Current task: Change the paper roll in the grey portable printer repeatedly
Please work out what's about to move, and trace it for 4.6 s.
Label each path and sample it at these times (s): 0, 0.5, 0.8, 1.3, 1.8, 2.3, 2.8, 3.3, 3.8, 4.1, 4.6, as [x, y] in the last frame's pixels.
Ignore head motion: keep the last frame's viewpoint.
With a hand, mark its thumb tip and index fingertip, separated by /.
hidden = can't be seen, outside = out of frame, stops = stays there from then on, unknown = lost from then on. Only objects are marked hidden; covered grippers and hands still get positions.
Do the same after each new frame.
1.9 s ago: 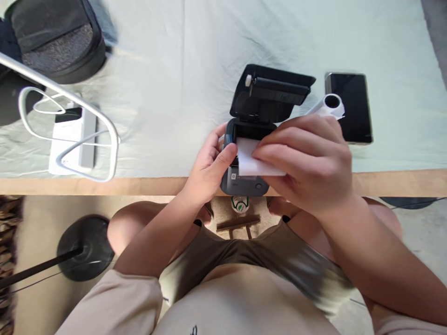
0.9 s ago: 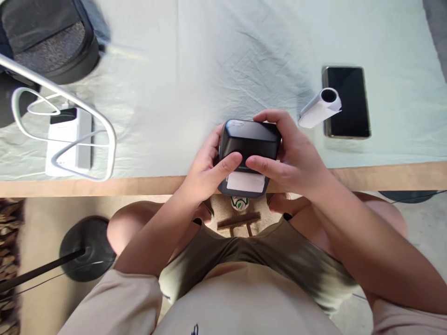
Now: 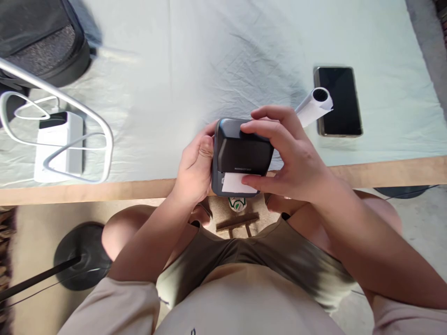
white paper roll with narrow core: hidden [250, 148] [245, 147] [304, 113] [296, 142] [292, 139] stops
white paper roll with wide black core: [314, 106] [314, 106] [314, 106] [314, 106] [314, 106] [313, 104] [285, 120] [244, 145] hidden hidden hidden
left hand: [213, 131]/[228, 132] [227, 137]/[233, 122] [232, 146]/[235, 124] [231, 146]/[233, 128] [234, 141]/[237, 126] [237, 138]/[236, 125] [233, 142]/[236, 126] [229, 143]/[232, 128] [249, 183]/[239, 124] [239, 174]/[232, 131] [239, 176]/[232, 132]
right hand: [243, 173]/[239, 131] [279, 117]/[301, 131] [257, 140]/[247, 136] [293, 128]/[291, 105] [281, 152]/[286, 134] [294, 113]/[314, 88] unknown

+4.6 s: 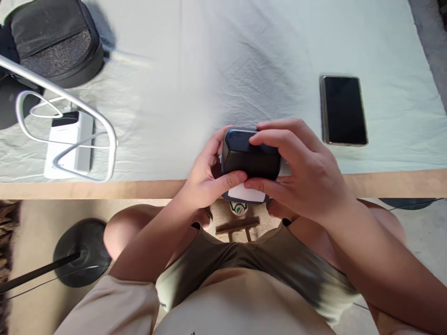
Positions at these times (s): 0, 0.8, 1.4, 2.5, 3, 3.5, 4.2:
grey portable printer: [249, 163] [249, 162] [254, 160] [248, 155] [251, 156] stops
white paper roll with wide black core: hidden hidden hidden [251, 149] [329, 111] [321, 113] [313, 116]
black smartphone: [344, 110] [337, 102] [329, 110] stops
left hand: [244, 180]/[237, 137] [248, 168]/[235, 130] [226, 137]/[229, 123] [238, 149]/[228, 116] [238, 152]/[230, 120] [239, 147]/[233, 118] [240, 149]/[234, 115]
right hand: [251, 173]/[254, 140] [321, 127]/[361, 85] [267, 168]/[265, 152] [263, 142]/[262, 142] [291, 134]/[293, 98] unknown

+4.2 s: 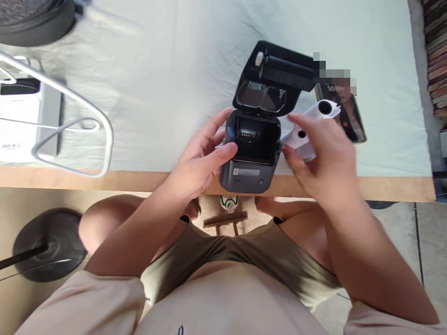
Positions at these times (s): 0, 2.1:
left hand: [242, 143]/[235, 106] [226, 132]/[229, 111]
right hand: [285, 148]/[286, 120] [253, 166]/[258, 116]

